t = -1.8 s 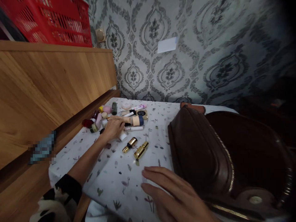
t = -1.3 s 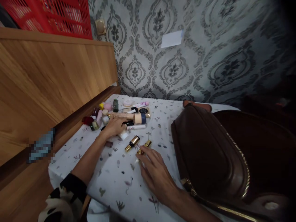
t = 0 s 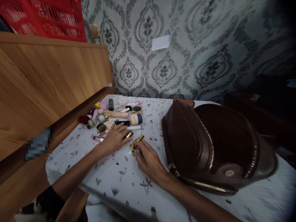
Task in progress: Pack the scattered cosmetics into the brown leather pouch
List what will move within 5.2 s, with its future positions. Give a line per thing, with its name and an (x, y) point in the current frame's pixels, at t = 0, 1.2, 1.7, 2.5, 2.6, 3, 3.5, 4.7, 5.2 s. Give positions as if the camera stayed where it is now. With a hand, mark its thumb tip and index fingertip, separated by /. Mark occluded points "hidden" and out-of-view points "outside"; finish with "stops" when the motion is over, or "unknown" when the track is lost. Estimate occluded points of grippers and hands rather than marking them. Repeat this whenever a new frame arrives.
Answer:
slim gold bottle: (137, 142) (137, 144) (144, 140) (146, 139) (146, 138) (146, 139) (147, 139) (148, 147) (148, 147)
brown and gold dropper bottle: (129, 135) (130, 143) (135, 154) (139, 143) (139, 143) (139, 144) (141, 141) (141, 146) (141, 146)
cream tube with white cap: (111, 126) (124, 139) stops
gold-handled makeup brush: (104, 133) (104, 133) (104, 133) (104, 133) (104, 133) (104, 133) (112, 127) (109, 129) (110, 128)
left hand: (130, 137)/(130, 131) (115, 125)/(113, 131) (122, 129)/(125, 127) (98, 135)/(102, 136) (99, 137)/(103, 138) (108, 138)/(109, 135) (105, 133)/(105, 128) (97, 130)/(99, 127) (98, 130)/(99, 126)
right hand: (138, 152)/(132, 145) (140, 150)/(134, 140) (135, 156)/(129, 144) (136, 153)/(131, 145) (136, 153)/(131, 146) (136, 153)/(127, 146) (138, 154)/(128, 149) unknown

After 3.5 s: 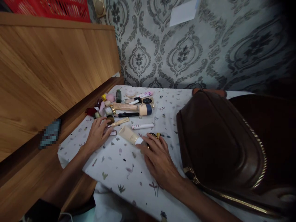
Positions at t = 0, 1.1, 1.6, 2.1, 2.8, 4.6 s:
slim gold bottle: (158, 136) (159, 145) (159, 145) (159, 145) (147, 121) (148, 120)
brown and gold dropper bottle: (151, 138) (150, 143) (150, 143) (150, 143) (142, 119) (143, 118)
gold-handled makeup brush: (118, 123) (116, 123) (117, 122) (121, 121) (109, 123) (118, 120)
left hand: (112, 127)/(112, 122) (103, 123)/(106, 120) (104, 123)/(105, 119) (120, 134)/(122, 125) (136, 126)/(139, 118) unknown

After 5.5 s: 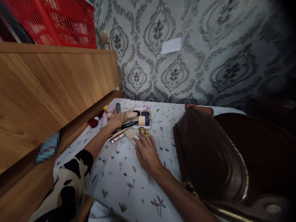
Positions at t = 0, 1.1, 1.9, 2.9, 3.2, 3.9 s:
beige bottle with blue cap: (144, 121) (144, 121) (144, 121) (149, 122) (152, 124) (150, 117)
peach cosmetic tube: (130, 115) hidden (120, 112) stops

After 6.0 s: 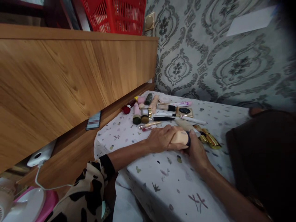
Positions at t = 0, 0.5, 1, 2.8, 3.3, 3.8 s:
beige bottle with blue cap: (181, 139) (177, 135) (178, 137) outside outside outside
left hand: (188, 148)/(182, 129) (182, 135)/(176, 129) (185, 148)/(179, 128) unknown
right hand: (189, 129)/(178, 139) (186, 131)/(180, 130) (190, 130)/(181, 135) unknown

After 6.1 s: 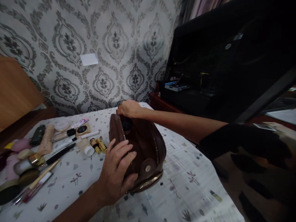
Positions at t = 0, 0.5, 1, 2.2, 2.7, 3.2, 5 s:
left hand: (132, 170)/(136, 156) (135, 171)/(137, 154) (136, 176)/(136, 155) (146, 209)/(154, 183) unknown

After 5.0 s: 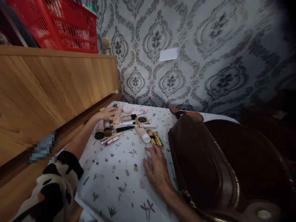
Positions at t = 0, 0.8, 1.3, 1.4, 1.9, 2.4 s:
frosted jar with gold lid: (109, 124) (128, 130) (141, 153) (141, 152) (136, 159) (133, 161)
right hand: (146, 159)/(144, 150) (145, 159)/(142, 153) (146, 162)/(146, 144) (146, 162)/(146, 143) (132, 171)/(142, 143) (128, 179)/(136, 146)

